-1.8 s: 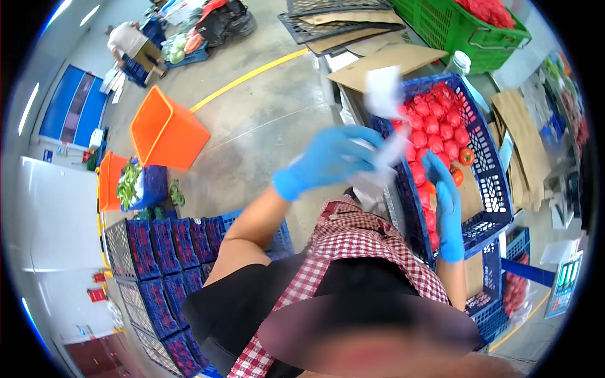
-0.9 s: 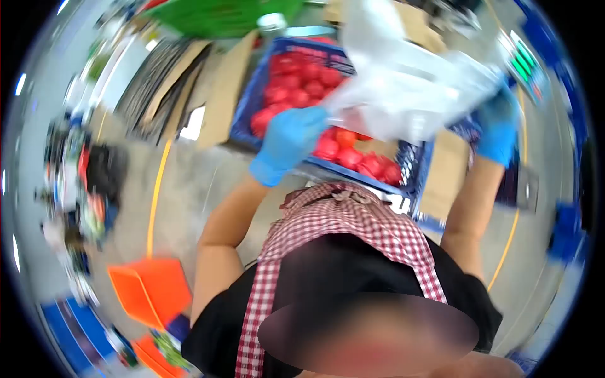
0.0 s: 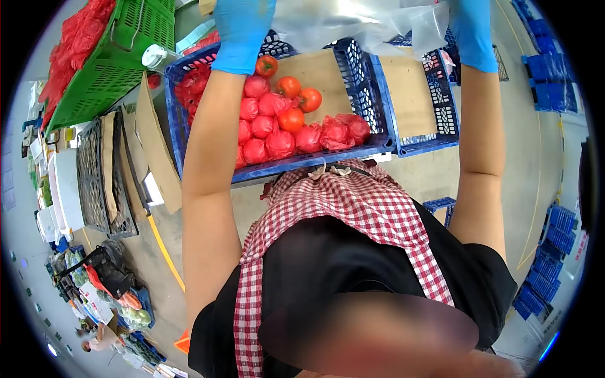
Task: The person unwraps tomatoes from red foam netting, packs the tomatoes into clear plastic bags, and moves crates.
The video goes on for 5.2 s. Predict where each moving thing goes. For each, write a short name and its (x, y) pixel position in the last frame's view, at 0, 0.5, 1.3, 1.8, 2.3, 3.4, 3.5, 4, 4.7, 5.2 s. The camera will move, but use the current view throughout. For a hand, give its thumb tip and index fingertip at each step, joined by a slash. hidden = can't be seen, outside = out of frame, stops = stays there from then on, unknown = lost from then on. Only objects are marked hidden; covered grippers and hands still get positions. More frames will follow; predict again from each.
clear plastic bag: (359, 23) (385, 42) (314, 82) (349, 52) (343, 66) (337, 72) (360, 71) (326, 62) stops
red tomato: (287, 87) (290, 61) (293, 25) hidden hidden hidden hidden hidden hidden hidden
red tomato: (308, 99) (311, 96) (323, 50) hidden hidden hidden hidden hidden hidden hidden
bunch of red wrappers: hidden hidden hidden hidden hidden hidden hidden hidden (311, 133) (338, 136)
left hand: outside (312, 112)/(309, 85) (327, 64)/(320, 28) (291, 73)/(298, 67) (285, 131)/(302, 112) (332, 74)/(334, 70) (320, 82)/(327, 80) (286, 110)/(289, 105) (291, 150)/(294, 133) (255, 105)/(246, 97)
right hand: outside (423, 19)/(418, 1) (357, 25)/(337, 20) (392, 19)/(375, 11) (379, 55)/(371, 46) (386, 46)/(371, 34) (418, 38)/(405, 26) (286, 153)/(278, 137) (311, 121)/(304, 117) (332, 138)/(335, 121)

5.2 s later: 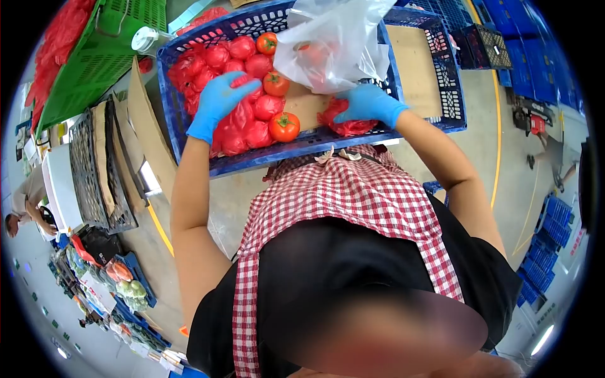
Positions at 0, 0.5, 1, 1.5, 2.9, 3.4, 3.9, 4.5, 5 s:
bunch of red wrappers: (344, 117) (330, 110) (400, 117) (396, 122) (359, 72) (329, 59) (305, 60) (351, 16) (308, 46)
bunch of red wrappers: (236, 115) (227, 131) (253, 131) (249, 131) (246, 97) (230, 91) (222, 81) (227, 85) (193, 117)
left hand: (256, 85)/(245, 76) (268, 146)/(272, 120) (260, 115)/(265, 115) (279, 115)/(278, 92) (297, 87)/(303, 78) (278, 70)/(259, 48) (270, 70)/(266, 58) (275, 75)/(283, 64) (241, 84)/(219, 69)
right hand: (338, 120)/(340, 102) (308, 83)/(304, 78) (359, 124)/(366, 110) (359, 108)/(356, 102) (300, 51)/(302, 48) (276, 40)/(266, 27) (274, 19)/(281, 10) outside (243, 54)/(234, 40)

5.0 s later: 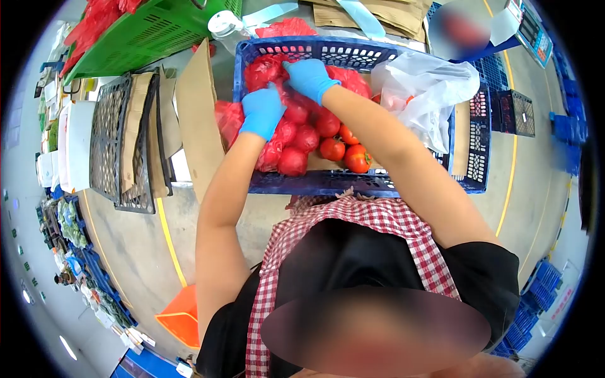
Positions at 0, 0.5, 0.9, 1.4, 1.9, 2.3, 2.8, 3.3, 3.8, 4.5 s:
bunch of red wrappers: (345, 85) (334, 94) (357, 124) (330, 121) (335, 147) (294, 186) (168, 33) outside hidden hidden
bunch of red wrappers: (236, 121) (251, 112) (270, 97) (244, 86) (260, 124) hidden hidden hidden hidden hidden
left hand: (283, 105)/(268, 88) (275, 87)/(276, 84) (267, 63)/(268, 59) (278, 82)/(277, 71) (260, 107)/(269, 91) (295, 160)/(316, 145) (128, 15)/(127, 17) outside outside (269, 117)/(277, 92)
right hand: (290, 80)/(286, 66) (328, 59)/(333, 55) (353, 97)/(355, 87) (291, 111)/(293, 111) (312, 117)/(311, 112) (285, 162)/(293, 165) (336, 39)/(346, 8) (378, 100)/(382, 77) (367, 118)/(366, 107) (296, 143)/(282, 124)

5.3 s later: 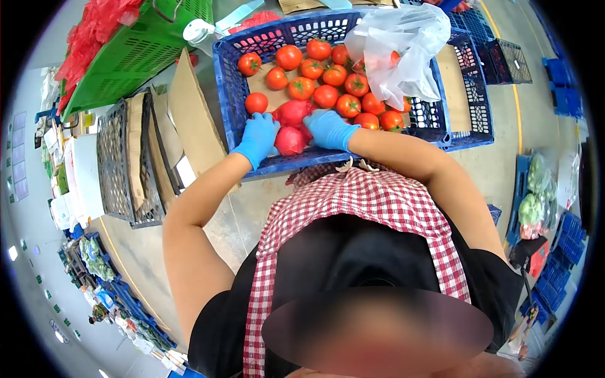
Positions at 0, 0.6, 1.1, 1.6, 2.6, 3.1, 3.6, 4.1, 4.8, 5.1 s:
bunch of red wrappers: (291, 118) (310, 111) (260, 116) (272, 125) (245, 41) outside hidden hidden hidden hidden
red tomato: hidden hidden hidden hidden hidden hidden hidden (372, 121) (344, 130) (338, 125)
left hand: (275, 147)/(273, 129) (301, 142)/(299, 117) (245, 95)/(249, 91) (258, 100)/(271, 85) (256, 57)/(262, 43) outside outside (270, 30)/(263, 14) (292, 141)/(300, 116) (290, 125)/(294, 99)
right hand: (310, 137)/(311, 126) (323, 87)/(317, 80) (283, 109)/(282, 90) (268, 99)/(262, 90) (257, 46)/(252, 22) (296, 59)/(303, 20) (308, 51)/(316, 28) (375, 133)/(360, 103) (362, 138)/(336, 123) (353, 139)/(328, 120)

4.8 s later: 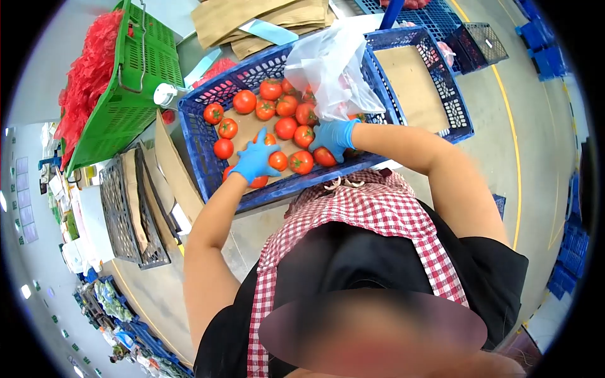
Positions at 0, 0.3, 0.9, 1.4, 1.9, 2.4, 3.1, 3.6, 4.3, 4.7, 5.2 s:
clear plastic bag: (331, 71) (331, 71) (350, 48) (341, 54) (327, 70) (321, 71) (321, 71) (321, 71) (321, 71) (350, 79) (317, 87)
red tomato: (324, 156) (316, 153) (307, 84) (324, 79) hidden hidden hidden hidden hidden hidden hidden
red tomato: hidden hidden hidden hidden hidden hidden (312, 153) (301, 81) hidden hidden hidden
red tomato: hidden hidden hidden hidden hidden hidden hidden (330, 46) (356, 74) hidden hidden
red tomato: hidden hidden hidden hidden (297, 118) (297, 118) (284, 128) (265, 118) (309, 97) (338, 90) hidden
red tomato: hidden hidden hidden hidden hidden hidden hidden hidden (307, 74) (329, 62) hidden
left hand: (276, 175)/(280, 149) (272, 160)/(271, 134) (291, 64)/(299, 66) (301, 31)/(312, 18) (272, 27)/(279, 14) (266, 105)/(254, 95) (296, 142)/(289, 115) (277, 129)/(268, 105) (312, 85)/(308, 70) (328, 68)/(337, 64) (266, 89)/(253, 79)
right hand: (343, 160)/(315, 150) (332, 164)/(306, 149) (345, 51)/(312, 55) (332, 62)/(333, 56) (361, 95)/(362, 87) (300, 140)/(290, 123) (321, 155)/(302, 147) (341, 57)/(310, 42) (355, 71)/(357, 54) (371, 124)/(370, 111) (396, 109)/(382, 84)

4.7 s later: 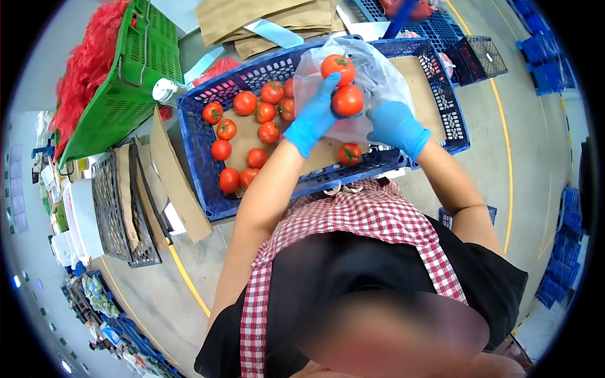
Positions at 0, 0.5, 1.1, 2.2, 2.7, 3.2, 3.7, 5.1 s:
clear plastic bag: (361, 90) (336, 99) (325, 107) (388, 102) (425, 82) (467, 109) (418, 113) (451, 73)
red tomato: (350, 154) (350, 154) (350, 154) (350, 154) (350, 154) (350, 154) (350, 154) (459, 41)
left hand: (337, 76)/(344, 72) (270, 92)/(256, 81) (289, 146)/(286, 119) (285, 73)/(264, 46) outside (410, 4)/(419, 4) (368, 74)/(370, 66) (310, 117)/(305, 85)
right hand: (375, 135)/(374, 122) (404, 124)/(392, 97) (366, 178)/(362, 153) (471, 160)/(450, 108) unknown

